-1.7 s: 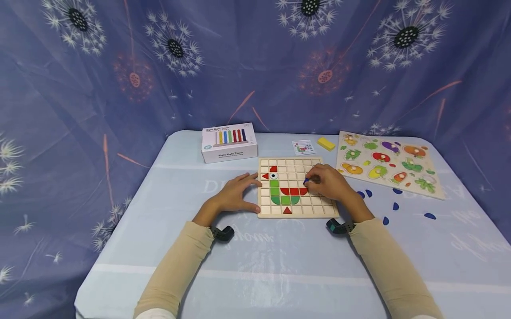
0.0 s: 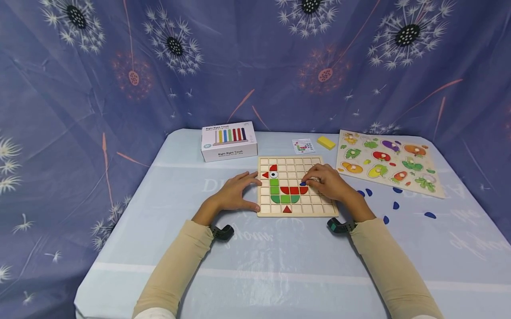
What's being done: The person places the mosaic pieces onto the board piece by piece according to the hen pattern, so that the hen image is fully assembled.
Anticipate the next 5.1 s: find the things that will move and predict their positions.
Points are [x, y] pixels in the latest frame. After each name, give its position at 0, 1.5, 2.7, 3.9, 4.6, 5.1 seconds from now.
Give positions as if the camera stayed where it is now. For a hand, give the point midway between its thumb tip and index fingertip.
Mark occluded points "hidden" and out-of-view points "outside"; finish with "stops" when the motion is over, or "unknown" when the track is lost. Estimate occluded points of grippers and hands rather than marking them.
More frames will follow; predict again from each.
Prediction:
blue semicircle mosaic piece: [430, 214] hidden [423, 208] [421, 206] [402, 197] [353, 179]
right hand: [306, 183] [431, 215] [428, 211] [427, 211] [406, 201] [356, 182]

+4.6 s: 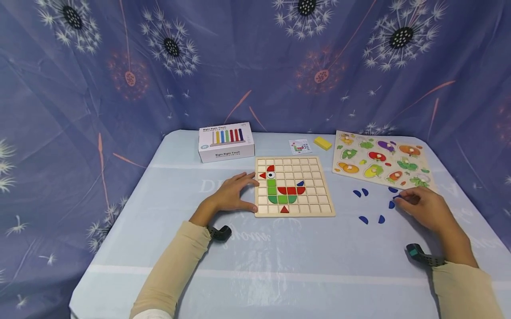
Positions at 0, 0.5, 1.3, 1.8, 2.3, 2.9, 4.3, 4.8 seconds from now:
blue semicircle mosaic piece: [397, 197] [349, 179] [309, 175] [308, 175] [307, 175] hidden [307, 175] [307, 175]
right hand: [401, 200] [352, 182] [310, 175] [309, 175] [307, 178] [301, 183] [398, 189] [400, 192]

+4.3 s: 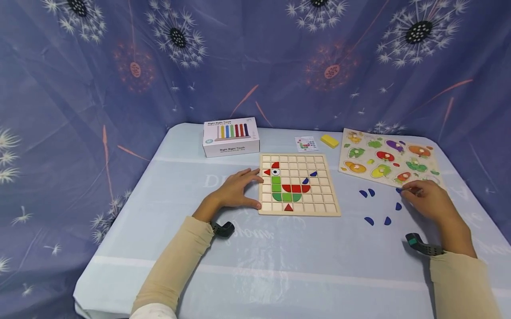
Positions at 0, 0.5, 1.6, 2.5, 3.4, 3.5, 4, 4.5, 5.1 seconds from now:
blue semicircle mosaic piece: [400, 191] [401, 191] [399, 193] [382, 192] [317, 178] stops
right hand: [407, 191] [409, 194] [403, 196] [385, 195] [319, 182] [320, 183] [316, 182] [317, 183] [317, 176]

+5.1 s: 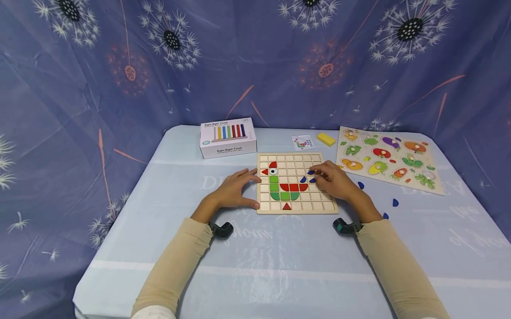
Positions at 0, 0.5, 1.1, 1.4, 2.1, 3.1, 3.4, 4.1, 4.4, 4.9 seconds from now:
blue semicircle mosaic piece: hidden hidden hidden hidden [362, 184] [365, 186] [365, 185] [364, 183] [352, 181] [320, 183]
right hand: [315, 174] [313, 175] [308, 181] [314, 177] [366, 186] [367, 188] [367, 188] [366, 186] [354, 184] [321, 187]

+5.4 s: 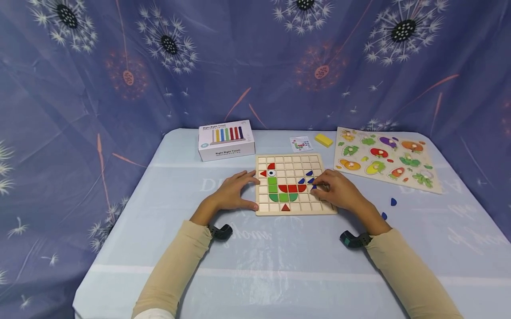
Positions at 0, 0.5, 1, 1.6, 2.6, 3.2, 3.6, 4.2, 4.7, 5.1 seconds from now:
blue semicircle mosaic piece: [394, 202] [394, 202] [394, 202] hidden [396, 199] [393, 198] [391, 199] [389, 197] [383, 194] [350, 177]
right hand: [314, 190] [316, 189] [318, 189] [374, 191] [401, 203] [400, 203] [398, 206] [397, 202] [391, 198] [356, 180]

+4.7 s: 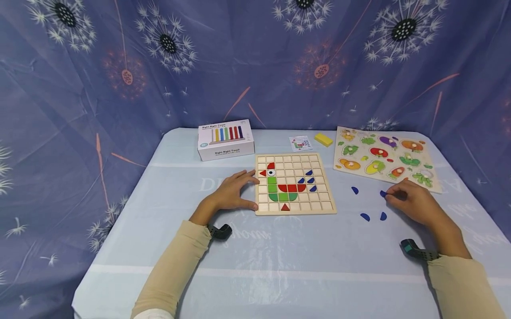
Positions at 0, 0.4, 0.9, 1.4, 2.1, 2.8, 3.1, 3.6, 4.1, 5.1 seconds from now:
blue semicircle mosaic piece: [383, 194] [350, 177] [320, 170] [317, 172] stops
blue semicircle mosaic piece: [383, 216] [383, 216] [383, 216] [383, 216] [383, 216] [383, 216] [383, 216] [380, 209] [381, 202] [373, 199]
right hand: [391, 198] [356, 180] [326, 173] [322, 174] [321, 174] [363, 186] [376, 202] [385, 209] [383, 208] [380, 205]

